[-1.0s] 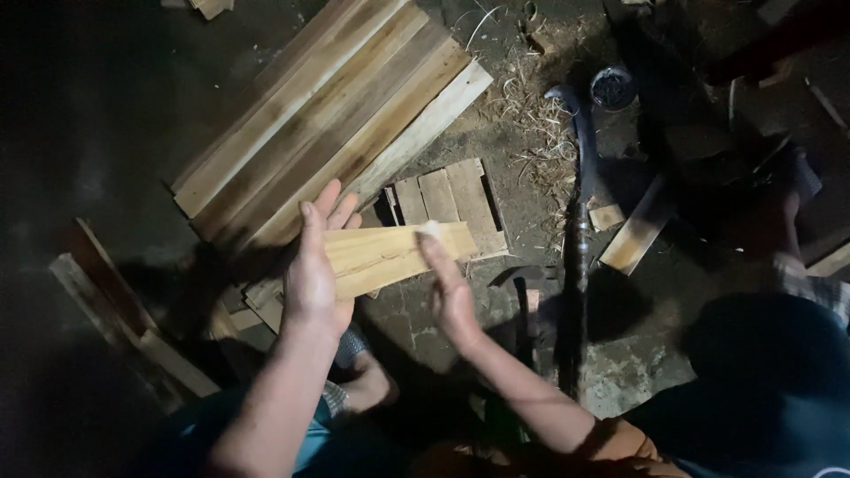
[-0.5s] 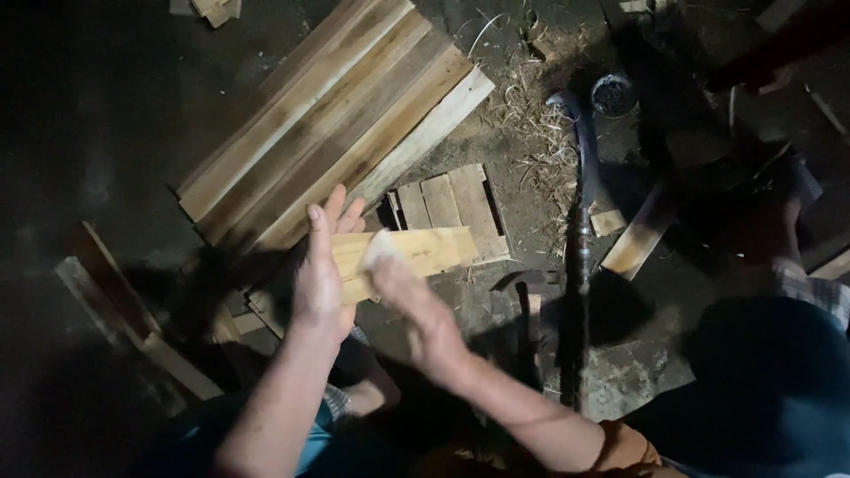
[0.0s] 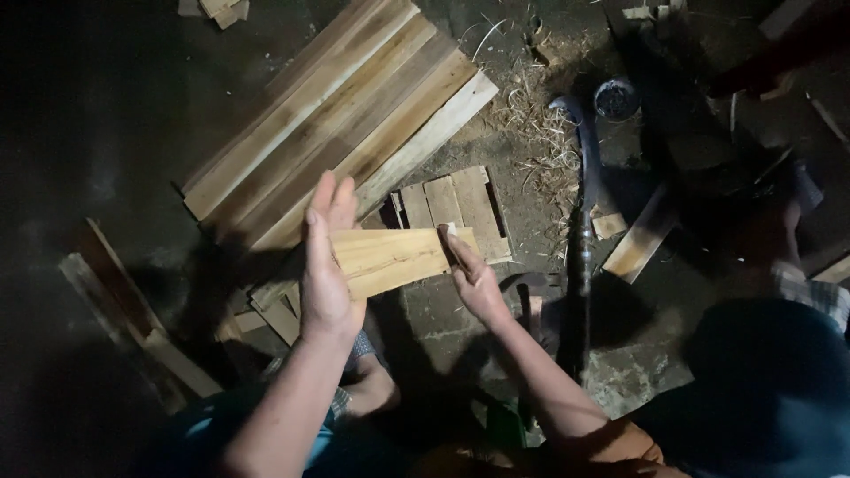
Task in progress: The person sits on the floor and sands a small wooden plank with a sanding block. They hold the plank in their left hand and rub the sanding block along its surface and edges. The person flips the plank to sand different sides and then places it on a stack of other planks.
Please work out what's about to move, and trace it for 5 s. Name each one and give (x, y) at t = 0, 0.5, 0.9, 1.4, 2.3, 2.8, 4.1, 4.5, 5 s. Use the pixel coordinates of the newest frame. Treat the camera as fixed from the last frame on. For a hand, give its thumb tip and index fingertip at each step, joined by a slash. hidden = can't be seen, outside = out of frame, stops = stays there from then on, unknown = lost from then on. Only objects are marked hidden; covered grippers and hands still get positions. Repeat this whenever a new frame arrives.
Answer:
small light wooden plank: (396, 258) (458, 275) (435, 241) (434, 255) (399, 243) (399, 273) (397, 252) (402, 262) (415, 268)
brown sandpaper piece: (448, 236) (492, 230) (481, 219) (483, 223) (456, 221) (421, 241) (471, 245) (469, 232) (484, 233)
left hand: (306, 212)/(328, 176) (481, 308)/(493, 239) (458, 241)/(437, 191) (435, 274)/(452, 214) (361, 260)/(360, 246) (377, 285)/(378, 268) (354, 262)/(324, 269) (357, 297)/(343, 294) (373, 297)/(368, 313)
right hand: (458, 272)/(446, 237) (497, 248)/(495, 233) (494, 241)/(502, 223) (491, 247)/(488, 221) (456, 250)/(453, 217) (431, 305)/(416, 259) (478, 275)/(468, 231) (473, 259)/(464, 240) (473, 249)/(471, 216)

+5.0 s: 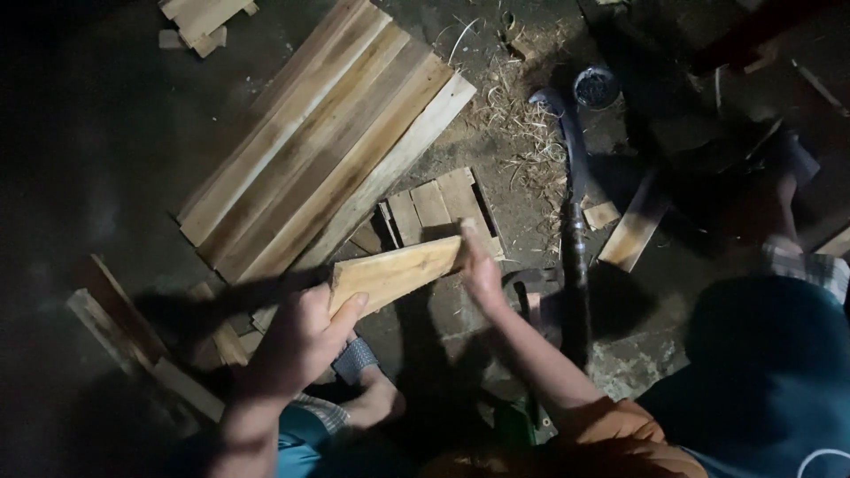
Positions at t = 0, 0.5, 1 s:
brown sandpaper piece: (467, 231) (464, 229) (444, 220)
right hand: (459, 248)/(453, 215) (462, 257)/(458, 220) (447, 256)/(438, 225)

